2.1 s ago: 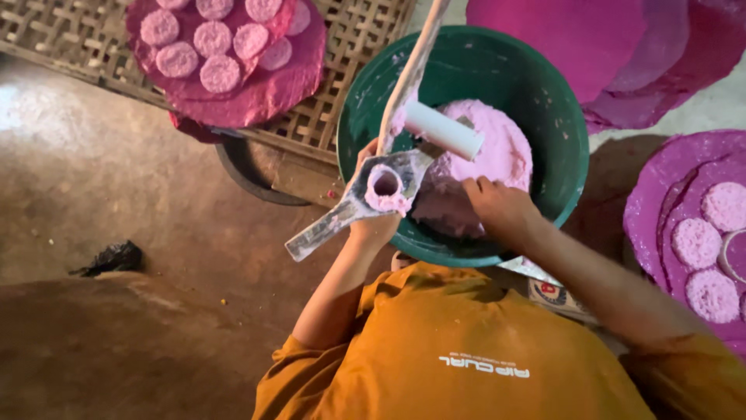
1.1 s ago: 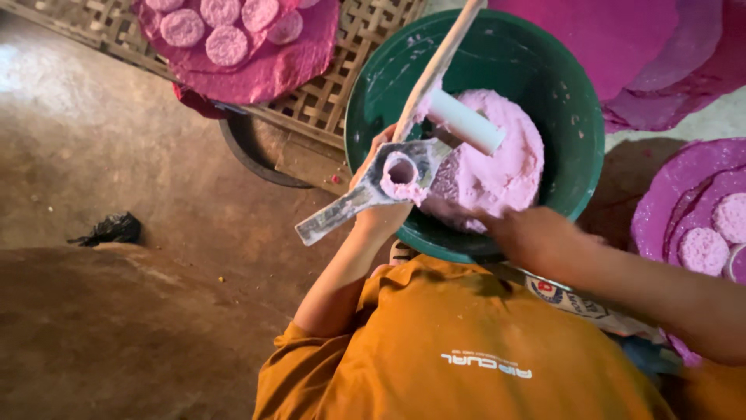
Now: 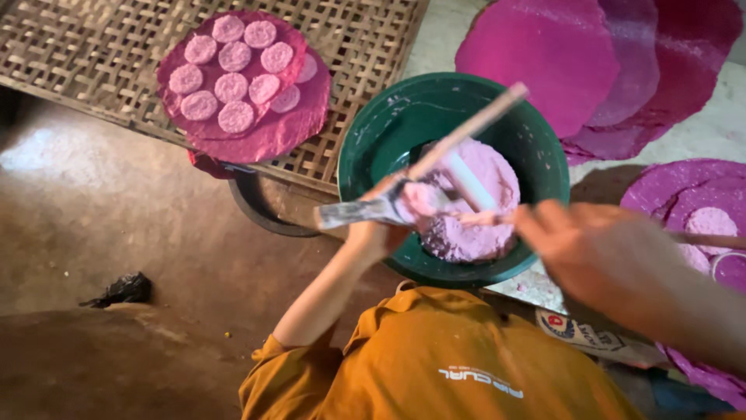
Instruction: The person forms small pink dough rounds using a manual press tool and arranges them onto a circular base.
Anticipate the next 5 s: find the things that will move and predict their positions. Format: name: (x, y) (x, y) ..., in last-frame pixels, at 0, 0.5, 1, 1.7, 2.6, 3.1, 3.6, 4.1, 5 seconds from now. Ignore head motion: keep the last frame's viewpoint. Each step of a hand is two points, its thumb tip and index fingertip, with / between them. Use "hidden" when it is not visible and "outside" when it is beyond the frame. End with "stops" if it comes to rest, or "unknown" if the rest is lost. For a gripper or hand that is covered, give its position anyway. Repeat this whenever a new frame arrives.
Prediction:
wooden dough press with brass barrel: (410, 201) (424, 205) (415, 194) (401, 153) (539, 236) (688, 316) outside outside outside
wooden-handled dough spatula: (513, 218) (585, 223) (591, 220) (466, 171) (453, 191) (446, 201) stops
left hand: (423, 208)/(419, 178) (442, 207)/(444, 186) (434, 198)/(423, 159) (419, 158)/(399, 122) (535, 269)/(556, 239) (668, 357)/(695, 332) outside (708, 190)/(729, 178) (687, 162)/(705, 171)
right hand: (557, 238)/(525, 209) (489, 230)/(480, 211) (493, 222)/(483, 199) (483, 203)/(481, 176) (680, 198)/(687, 160) (722, 348)/outside outside outside outside

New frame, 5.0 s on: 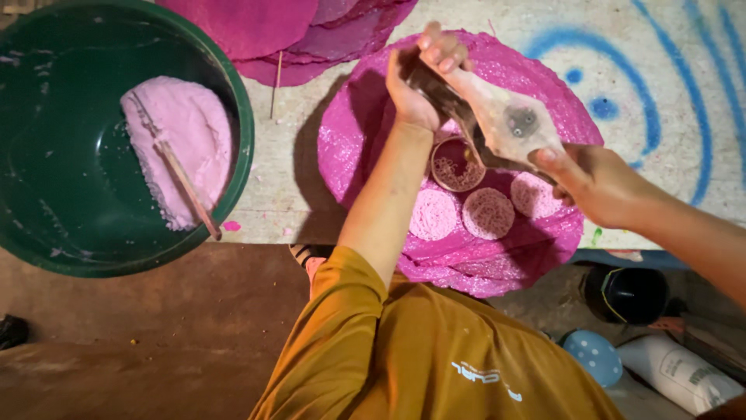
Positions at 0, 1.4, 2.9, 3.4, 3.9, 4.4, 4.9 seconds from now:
wooden dough press with brass barrel: (504, 128) (606, 150) (543, 117) (557, 123) (555, 133) (518, 327) (335, 345)
thin white ring mold: (457, 165) (470, 170) (534, 162) stops
left hand: (404, 44)/(421, 51) (452, 187)/(468, 109) (462, 28)/(466, 53) (481, 47)/(483, 68) (484, 46)/(481, 76) (492, 381)/(504, 365) (304, 316)/(328, 284)
right hand: (540, 150)/(544, 167) (653, 215)/(581, 197) (577, 132)/(573, 156) (591, 140)/(597, 155) (591, 149)/(596, 168) (578, 355)/(605, 276) outside/(448, 375)

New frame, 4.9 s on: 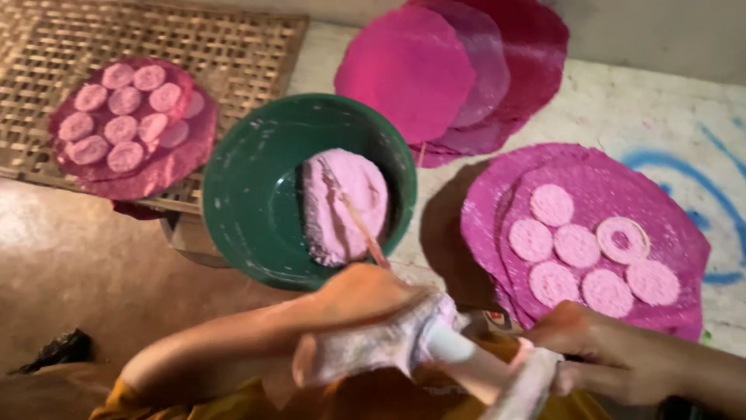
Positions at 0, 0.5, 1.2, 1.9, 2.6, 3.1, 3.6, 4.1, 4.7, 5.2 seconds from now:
wooden dough press with brass barrel: (437, 338) (362, 227) (344, 234) (274, 225) (276, 208) (330, 212) (297, 183) (311, 167) (323, 199) (321, 200)
wooden-handled dough spatula: (357, 217) (357, 217) (357, 217) (385, 194) (429, 229) (379, 193) (365, 188) (372, 189) (431, 186) (430, 187)
left hand: (406, 320)/(427, 300) (359, 266)/(376, 253) (343, 259)/(352, 245) (299, 210)/(268, 188) (297, 197)/(264, 176) (349, 229)/(330, 189) (311, 183)/(280, 157) (321, 178)/(304, 146) (340, 208)/(337, 178) (337, 201)/(341, 180)
right hand: (569, 385)/(542, 375) (441, 201)/(433, 177) (436, 225)/(404, 217) (400, 200)/(376, 204) (450, 230)/(421, 233) (388, 202)/(375, 199) (379, 212)/(360, 185) (380, 204)/(377, 189) (366, 209)/(364, 199) (355, 211)/(345, 199)

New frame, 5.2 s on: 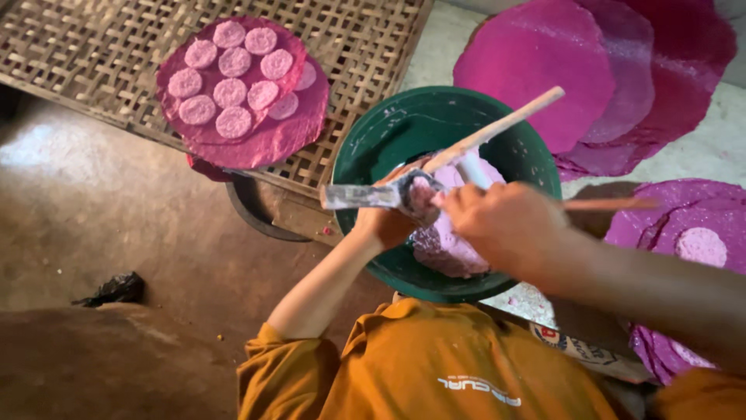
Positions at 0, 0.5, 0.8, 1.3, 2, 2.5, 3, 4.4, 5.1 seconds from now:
wooden dough press with brass barrel: (415, 194) (408, 166) (405, 161) (361, 134) (633, 314) outside outside outside outside
wooden-handled dough spatula: (565, 205) (457, 197) (471, 196) (467, 205) (461, 214) stops
thin white ring mold: outside outside outside outside outside outside outside outside (727, 273)
left hand: (434, 199)/(439, 176) (414, 168)/(397, 133) (412, 178)/(403, 140) (389, 154)/(380, 133) (578, 319)/(602, 293) outside outside (708, 307)/(738, 286) (742, 311)/outside
right hand: (468, 217)/(457, 201) (468, 223)/(460, 193) (484, 224)/(477, 218) (484, 233)/(479, 202) (731, 379)/outside outside outside outside outside

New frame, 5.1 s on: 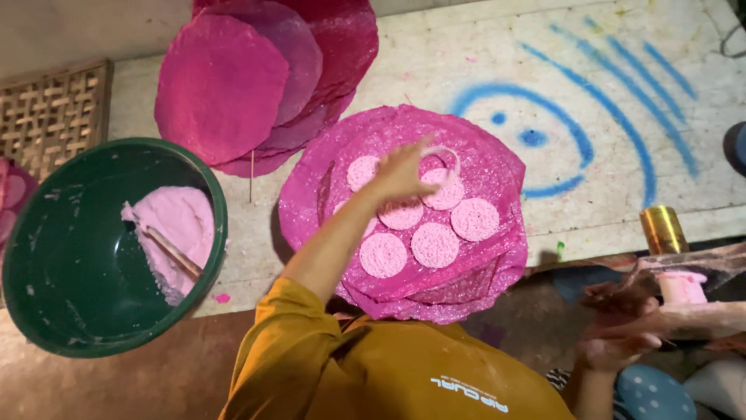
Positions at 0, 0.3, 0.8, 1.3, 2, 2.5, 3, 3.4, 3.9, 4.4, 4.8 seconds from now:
wooden dough press with brass barrel: (678, 283) (674, 275) (636, 240) (605, 248) (626, 291) (628, 296) (633, 302) (627, 293) (545, 229) (398, 167) (379, 170)
thin white ring mold: (437, 167) (412, 139) (412, 139) (372, 185) (368, 187) (370, 187) (361, 182) (366, 187) (370, 191) stops
round magenta mat with dough rounds: (403, 212) (403, 212) (441, 217) (433, 218) stops
left hand: (441, 197)/(434, 134) (375, 130)/(354, 114) (336, 223)/(331, 212) (384, 214)/(383, 186) (379, 199)/(379, 190) (379, 194)/(378, 192) (411, 174)/(410, 171) (372, 212)/(363, 161) (363, 215)/(346, 159) (275, 100)/(297, 110) (265, 116)/(282, 123)
right hand: (658, 350)/(632, 294) (656, 347)/(632, 281) (631, 308)/(611, 248) (589, 323)/(567, 250) (599, 358)/(575, 314) (604, 363)/(572, 314) (608, 364)/(593, 313) (609, 354)/(591, 308) (550, 287)/(522, 239) (410, 162)/(414, 208) (371, 165)/(406, 212)

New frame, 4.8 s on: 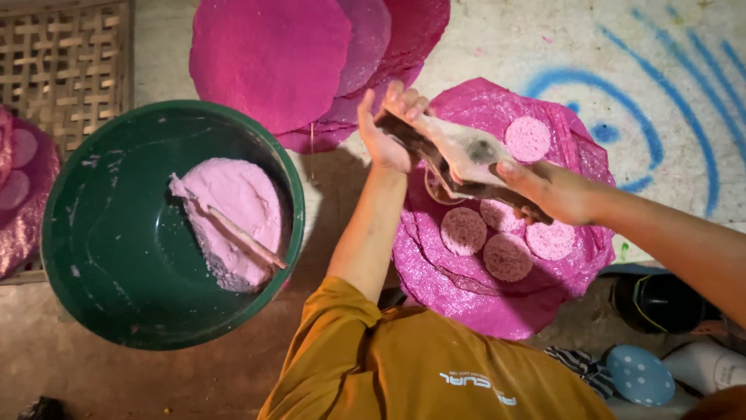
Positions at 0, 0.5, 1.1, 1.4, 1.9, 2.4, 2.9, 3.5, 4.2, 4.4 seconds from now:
wooden dough press with brass barrel: (470, 159) (471, 148) (478, 143) (455, 144) (347, 69) (320, 103) stops
thin white ring mold: (446, 183) (446, 183) (446, 183) (446, 183) (446, 183) (446, 183) (446, 183) (464, 185) (382, 244) (381, 247)
round magenta mat with dough rounds: (501, 210) (501, 210) (501, 210) (501, 210) (501, 210) (501, 210) (510, 208) (537, 224) (544, 224) (552, 222)
left hand: (369, 93)/(389, 103) (381, 75)/(399, 88) (395, 74)/(407, 87) (365, 62)/(401, 68) (323, 276)/(334, 267) (241, 357)/(263, 324) (426, 268)/(421, 218) (476, 222)/(477, 152) (389, 234)/(369, 210) (435, 195)/(441, 178)
right hand: (500, 163)/(517, 212) (501, 160)/(510, 191) (509, 154)/(515, 183) (491, 167)/(473, 157) (361, 121)/(387, 105) (401, 174)/(404, 153) (610, 226)/(625, 213) (726, 245)/(728, 239) (623, 239)/(640, 223) (623, 234)/(640, 226)

